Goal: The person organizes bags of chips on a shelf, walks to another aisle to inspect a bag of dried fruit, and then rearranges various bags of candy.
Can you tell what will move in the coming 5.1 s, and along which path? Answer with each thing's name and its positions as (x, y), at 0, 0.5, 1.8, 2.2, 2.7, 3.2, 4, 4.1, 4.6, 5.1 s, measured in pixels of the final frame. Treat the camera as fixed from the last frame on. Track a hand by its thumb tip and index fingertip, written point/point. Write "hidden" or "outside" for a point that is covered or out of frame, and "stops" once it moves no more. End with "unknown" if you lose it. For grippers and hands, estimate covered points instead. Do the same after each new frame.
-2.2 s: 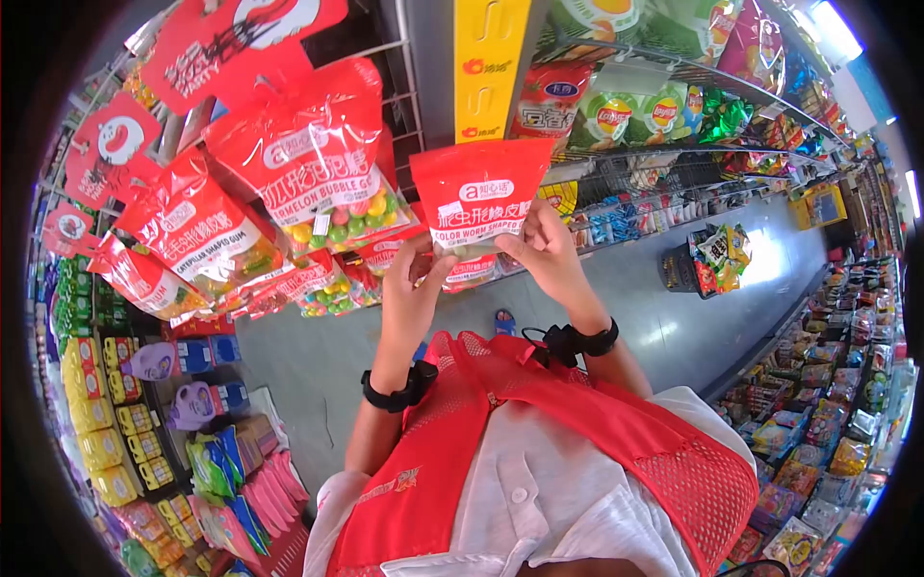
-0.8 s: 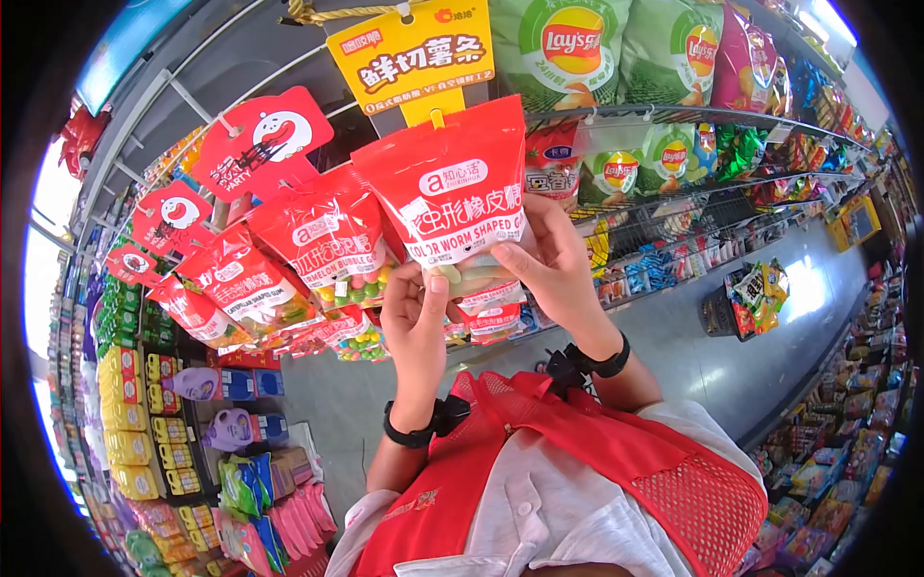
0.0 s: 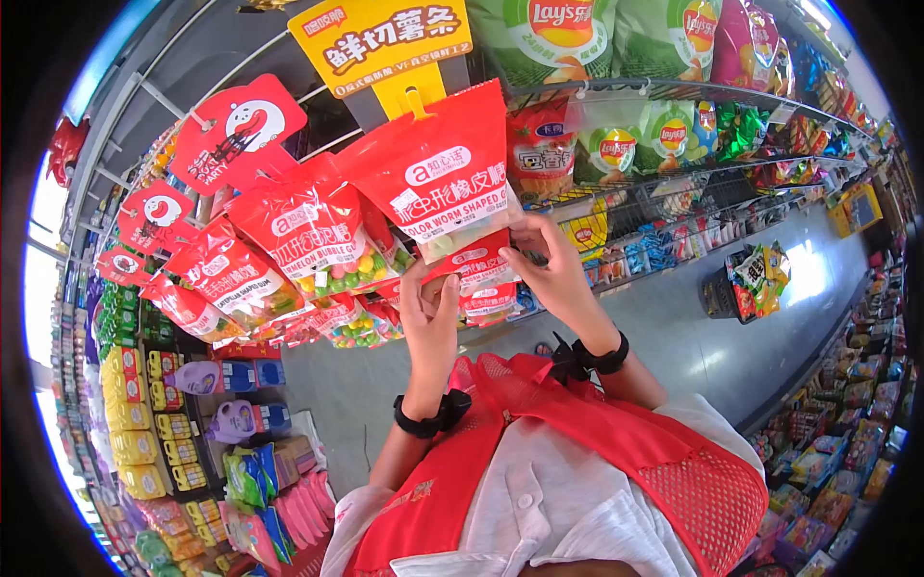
red bag of color worm gummies: (437, 176) (435, 179) (419, 241) (418, 240) (423, 243) (431, 239) (447, 230) (445, 220) (453, 207) (453, 207)
red bag of color worm gummies: (474, 265) (478, 266) (452, 273) (450, 275) (446, 261) (441, 246) (455, 256) (461, 269) (465, 281) (419, 295)
left hand: (453, 280)/(432, 255) (451, 276)/(447, 258) (419, 275)/(451, 273) (424, 286)/(450, 272) (425, 290)/(449, 271) (421, 289)/(452, 269) (419, 281)/(462, 264) (414, 279)/(460, 261) (442, 317)/(452, 308) (414, 308)/(441, 293)
right hand: (503, 254)/(515, 218) (489, 274)/(503, 251) (488, 288)/(492, 269) (488, 285)/(485, 267) (486, 274)/(482, 250) (483, 272)/(485, 247) (499, 285)/(501, 257) (499, 300)/(501, 265) (501, 327)/(502, 282) (514, 325)/(513, 299)

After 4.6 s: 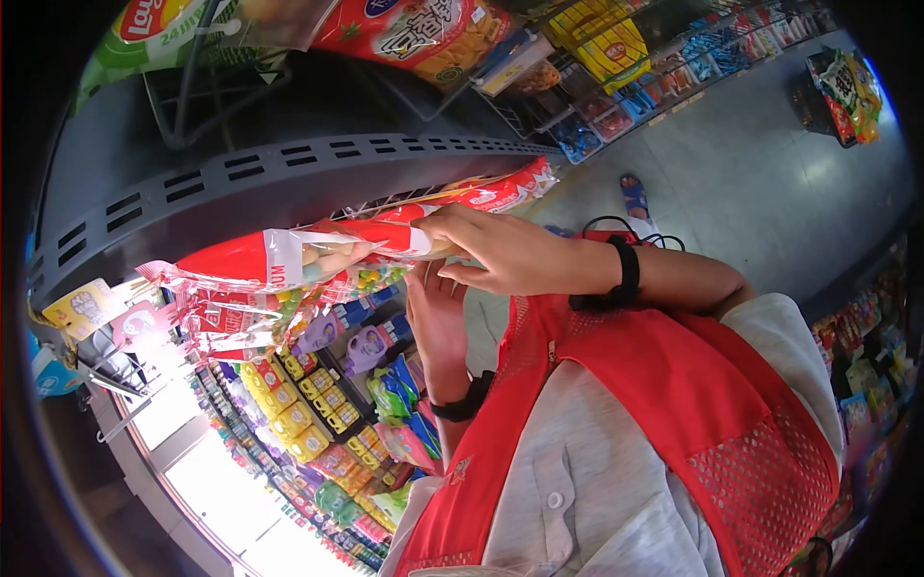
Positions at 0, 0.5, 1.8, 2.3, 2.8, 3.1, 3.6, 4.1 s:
red bag of color worm gummies: (397, 235) (387, 247) (391, 254) (393, 254) (392, 251) (393, 252) (391, 251) (392, 239)
red bag of caterpillar gummies: (500, 192) (500, 192) (482, 202) (448, 210) (430, 203) (432, 201) (380, 210) (417, 189)
left hand: (401, 274)/(424, 244) (375, 273)/(402, 237) (373, 275)/(400, 249) (372, 275)/(400, 247) (372, 274)/(399, 246) (373, 275)/(399, 247) (374, 274)/(402, 246) (418, 260)/(412, 224)
right hand: (449, 278)/(424, 230) (472, 264)/(460, 233) (503, 181)/(498, 176) (472, 185)/(468, 176) (454, 183)/(457, 173) (454, 182)/(459, 172) (397, 196)/(402, 183) (424, 175)/(436, 165)

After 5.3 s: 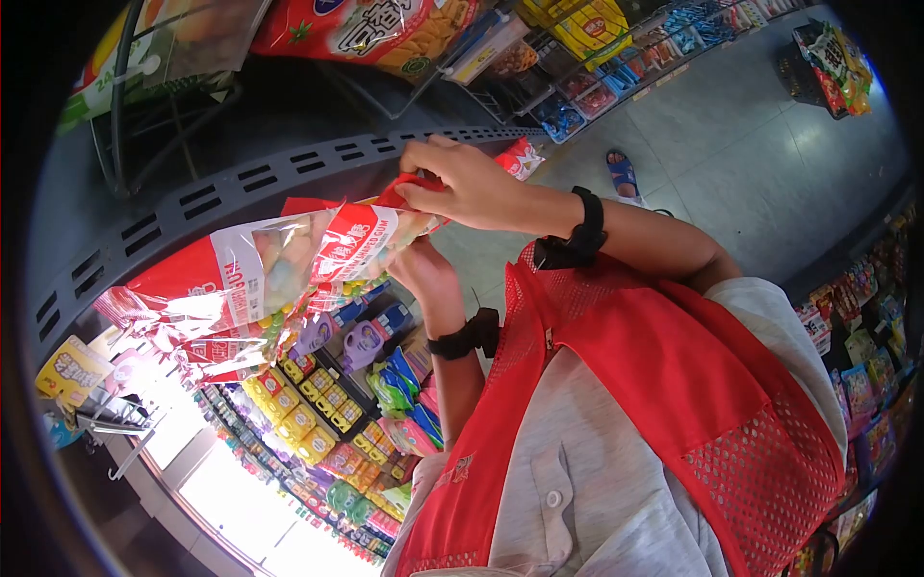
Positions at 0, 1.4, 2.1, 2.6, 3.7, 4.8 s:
red bag of caterpillar gummies: (409, 195) (450, 159) hidden hidden hidden (419, 219)
left hand: (395, 223)/(388, 204) (429, 212)/(413, 197) (419, 216)/(400, 191) (433, 207)/(416, 181) (430, 203)/(416, 175) (437, 264)/(436, 254)
right hand: (402, 196)/(413, 180) (413, 189)/(403, 181) (411, 173)/(394, 166) (407, 186)/(394, 182) (410, 180)/(406, 177) (377, 152)/(413, 118)

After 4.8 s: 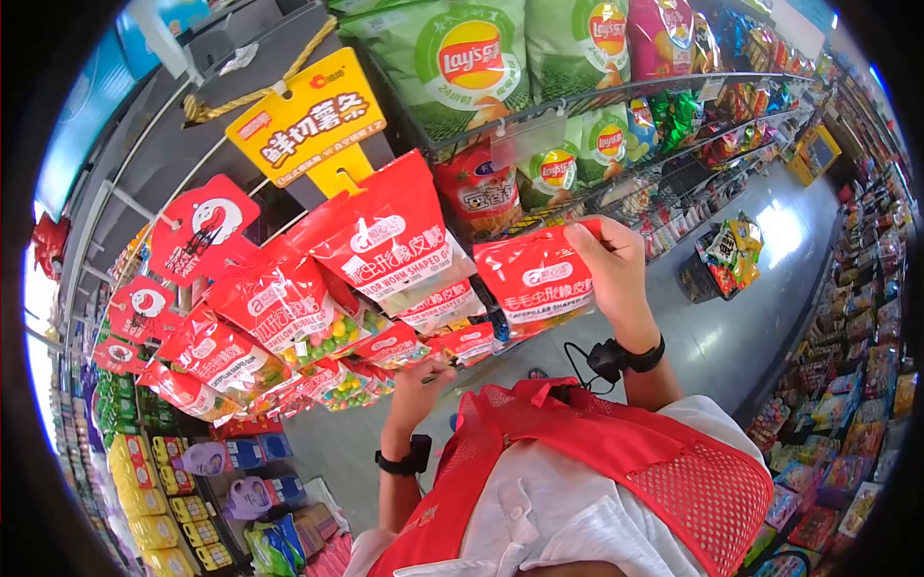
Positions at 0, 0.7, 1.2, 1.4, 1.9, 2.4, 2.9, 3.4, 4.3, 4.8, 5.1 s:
red bag of caterpillar gummies: (539, 277) (384, 260) (379, 239) (382, 239) (387, 252) stops
left hand: (448, 375)/(446, 370) (350, 257)/(271, 234) (370, 236)/(339, 195) (371, 238)/(340, 194) (385, 345)/(370, 331) (430, 366)/(407, 342) (432, 370)/(415, 344) (453, 372)/(437, 355) (452, 343)/(447, 341) (441, 334)/(440, 339) (446, 333)/(443, 336)
right hand: (567, 229)/(562, 231) (386, 193)/(382, 175) (364, 164)/(368, 145) (363, 164)/(373, 144) (476, 188)/(479, 183) (476, 318)/(479, 297) (471, 318)/(474, 305) (484, 336)/(486, 316) (475, 321)/(479, 315) (463, 315)/(466, 309) (461, 318)/(463, 314)

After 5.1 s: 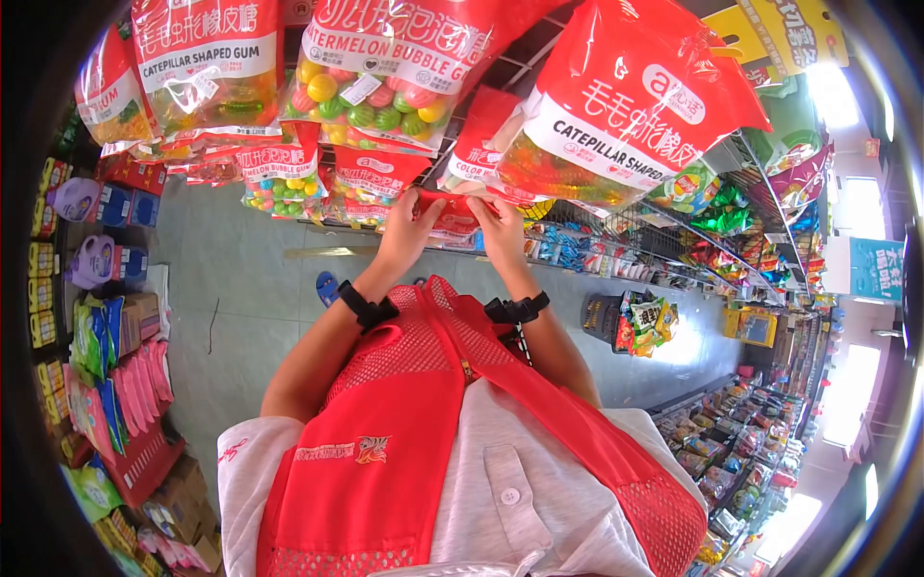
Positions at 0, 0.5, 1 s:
red candy bag: (452, 218) (445, 239) (448, 223)
left hand: (443, 204)/(433, 204) (448, 224)/(441, 220) (453, 202)/(449, 206)
right hand: (470, 202)/(470, 199) (467, 216)/(463, 217) (463, 200)/(467, 197)

